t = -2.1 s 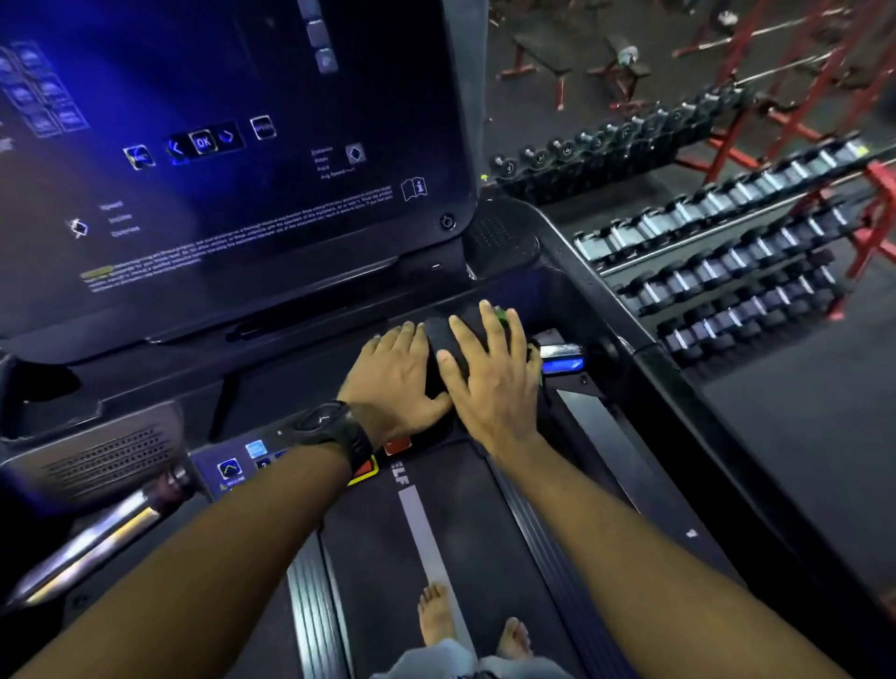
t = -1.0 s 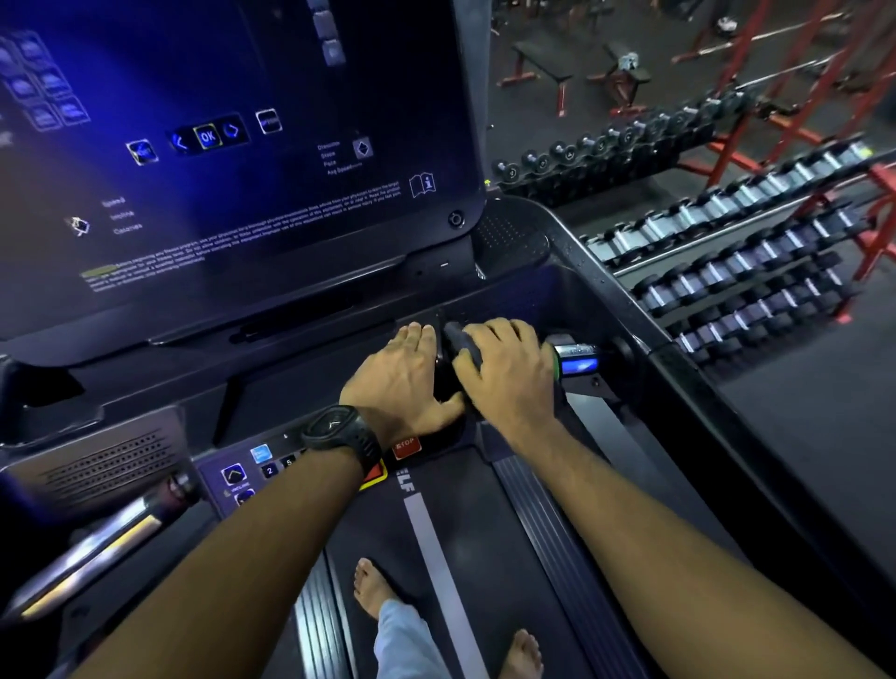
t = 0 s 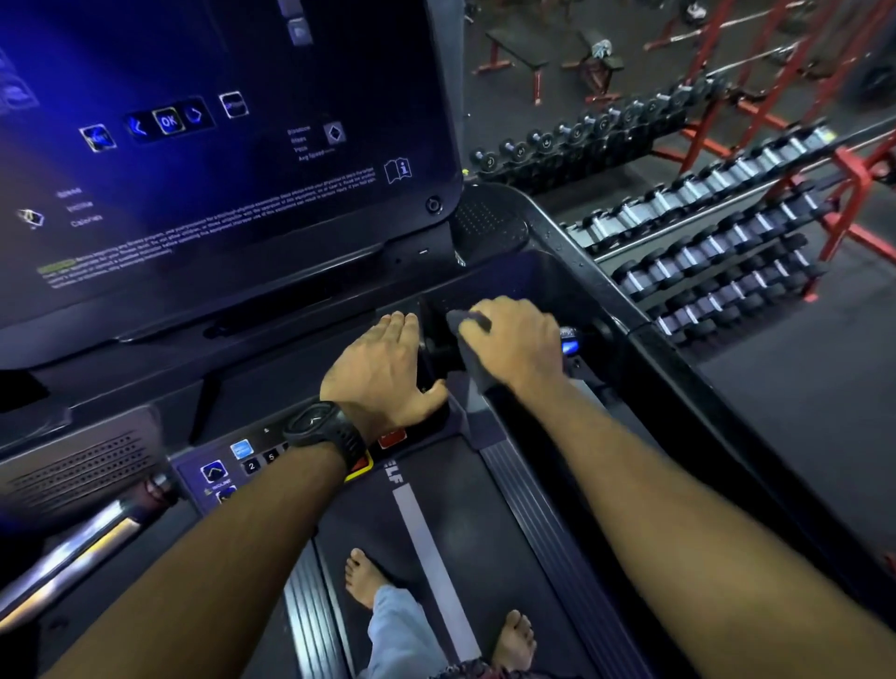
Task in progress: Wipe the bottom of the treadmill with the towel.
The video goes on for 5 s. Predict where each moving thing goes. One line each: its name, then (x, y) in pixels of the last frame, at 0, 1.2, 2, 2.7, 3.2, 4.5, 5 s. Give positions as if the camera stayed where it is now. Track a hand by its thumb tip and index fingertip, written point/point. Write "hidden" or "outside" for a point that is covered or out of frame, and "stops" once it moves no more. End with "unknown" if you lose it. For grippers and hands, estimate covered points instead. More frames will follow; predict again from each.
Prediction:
dark grey towel: (493, 347) (518, 347) (476, 343) (501, 350) (542, 348) (508, 347) (524, 355)
left hand: (447, 376)/(410, 307) (447, 378)/(409, 311) (447, 379)/(410, 311) (446, 381)/(412, 310) (446, 385)/(406, 318) (429, 391)/(417, 315) (432, 393)/(417, 315)
right hand: (471, 322)/(476, 322) (498, 334)/(502, 323) (447, 348)/(452, 336) (484, 319)/(495, 326) (508, 321)/(514, 329) (487, 338)/(549, 356) (520, 336)/(563, 375)

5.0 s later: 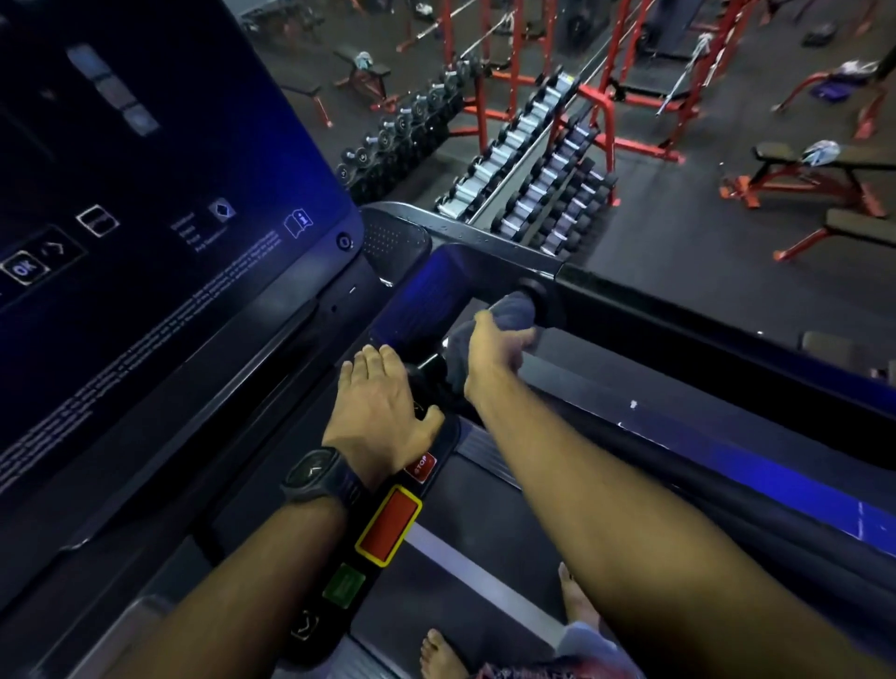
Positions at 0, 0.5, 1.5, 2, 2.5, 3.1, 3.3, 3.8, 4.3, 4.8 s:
dark grey towel: (484, 332) (489, 326) (498, 319) (469, 324) (487, 320) (422, 277) (410, 295) (411, 303) (417, 273) (424, 285)
left hand: (435, 404)/(381, 343) (436, 400)/(380, 339) (438, 403)/(380, 342) (443, 396)/(380, 340) (441, 401)/(384, 338) (347, 347)/(333, 293) (341, 346)/(342, 282) (340, 342)/(351, 267) (342, 343)/(351, 267) (337, 347)/(344, 272)
right hand: (475, 317)/(521, 332) (480, 314)/(524, 327) (482, 305)/(532, 314) (438, 324)/(446, 301) (451, 325)/(458, 302) (431, 244)/(442, 239) (412, 273)/(444, 273) (405, 290)/(453, 293) (405, 263)/(446, 248) (420, 272)/(461, 273)

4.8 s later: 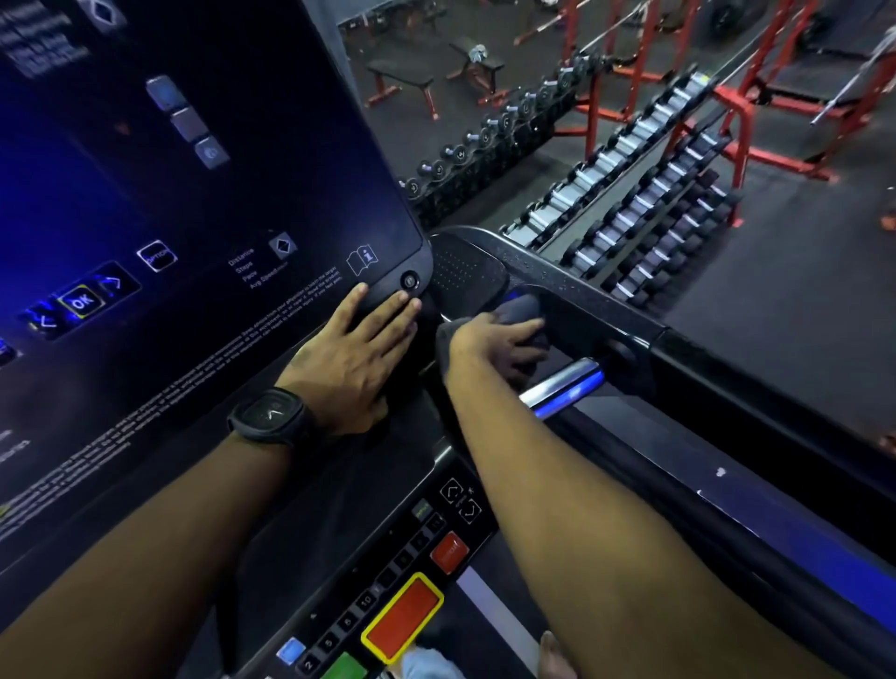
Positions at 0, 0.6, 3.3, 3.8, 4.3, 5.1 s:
dark grey towel: (493, 330) (497, 320) hidden hidden (503, 327) (507, 292)
right hand: (490, 317)/(538, 321) (492, 307)/(542, 299) unknown

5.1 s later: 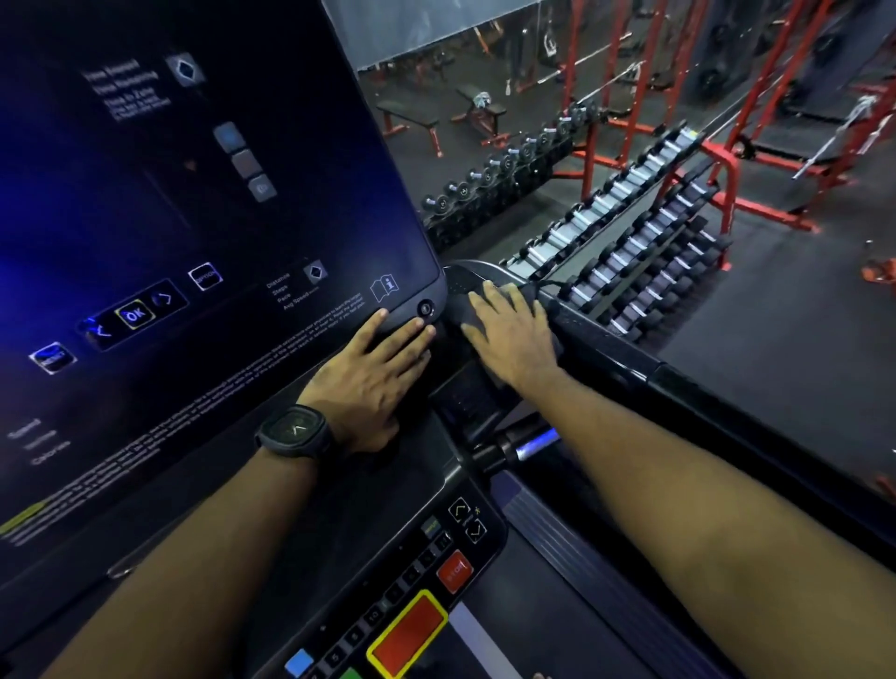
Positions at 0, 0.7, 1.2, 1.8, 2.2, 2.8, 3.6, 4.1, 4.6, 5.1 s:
dark grey towel: (512, 322) (497, 309) (489, 299) (487, 291) (488, 277) (473, 269) (498, 302) (507, 293) (495, 290) (473, 293)
left hand: (402, 412)/(428, 339) (419, 366)/(427, 288) (441, 365)/(429, 283) stops
right hand: (469, 321)/(481, 288) (468, 315)/(465, 282) (456, 318)/(452, 284) (460, 306)/(450, 273) (448, 301)/(434, 270) (440, 287)/(430, 257) (463, 327)/(443, 291) (478, 310)/(470, 273) (462, 301)/(450, 269) (436, 319)/(415, 290)

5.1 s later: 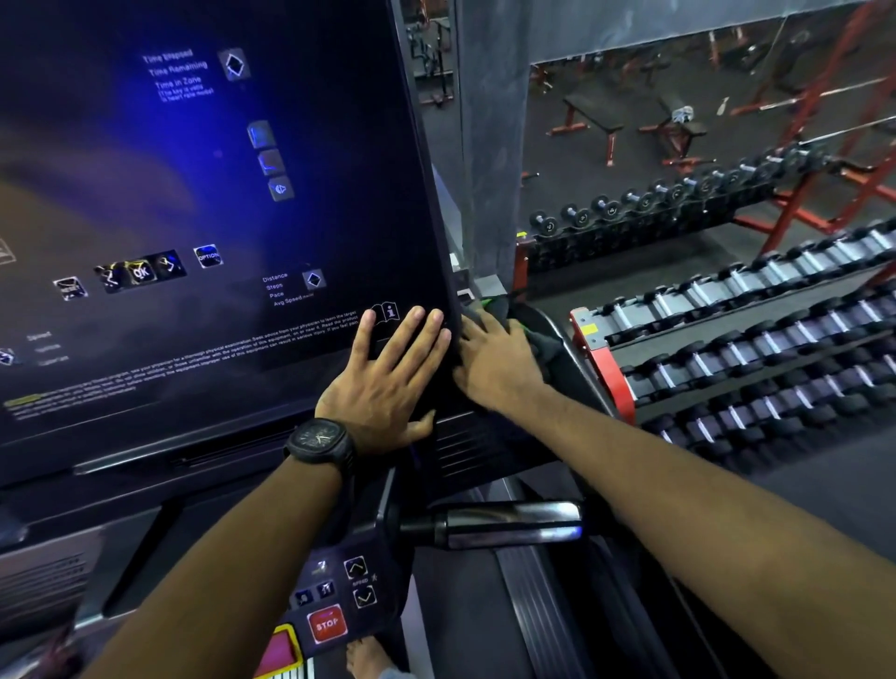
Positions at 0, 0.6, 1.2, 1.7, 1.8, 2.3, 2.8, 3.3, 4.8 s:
dark grey towel: (504, 343) (501, 328) (564, 357) (568, 381) (566, 369) (588, 419) (591, 396) (569, 371) (601, 408)
left hand: (429, 405)/(440, 324) (430, 405)/(441, 324) (431, 406)/(439, 325) (430, 406)/(441, 325) (431, 406)/(441, 324) (434, 417)/(451, 340) (475, 415)/(478, 352) (490, 423)/(489, 370) (512, 437)/(517, 376)
right hand: (453, 356)/(446, 318) (453, 342)/(447, 305) (520, 355)/(533, 315) (534, 387)/(537, 341) (532, 370)/(536, 329) (555, 422)/(560, 371) (547, 392)/(562, 350) (529, 378)/(537, 338) (563, 411)/(575, 358)

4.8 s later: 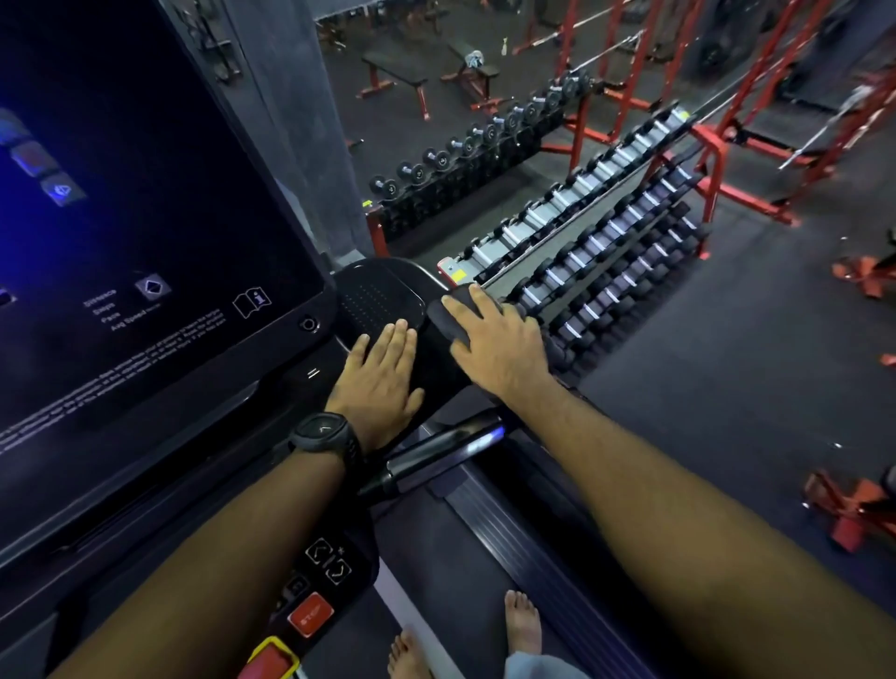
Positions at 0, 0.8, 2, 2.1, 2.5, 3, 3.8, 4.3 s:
dark grey towel: (486, 326) (488, 330) (479, 323) (480, 316) (514, 340) (539, 368) (571, 399) (572, 396)
left hand: (421, 380)/(406, 325) (444, 390)/(410, 330) (487, 397)/(426, 343) (488, 402)/(430, 345) (500, 417)/(438, 350) (504, 427)/(464, 356) (508, 431)/(473, 350) (507, 432)/(482, 357)
right hand: (456, 341)/(451, 292) (454, 351)/(447, 299) (449, 343)/(442, 295) (450, 337)/(443, 291) (488, 355)/(485, 306) (508, 373)/(510, 321) (532, 412)/(527, 357) (536, 416)/(534, 358)

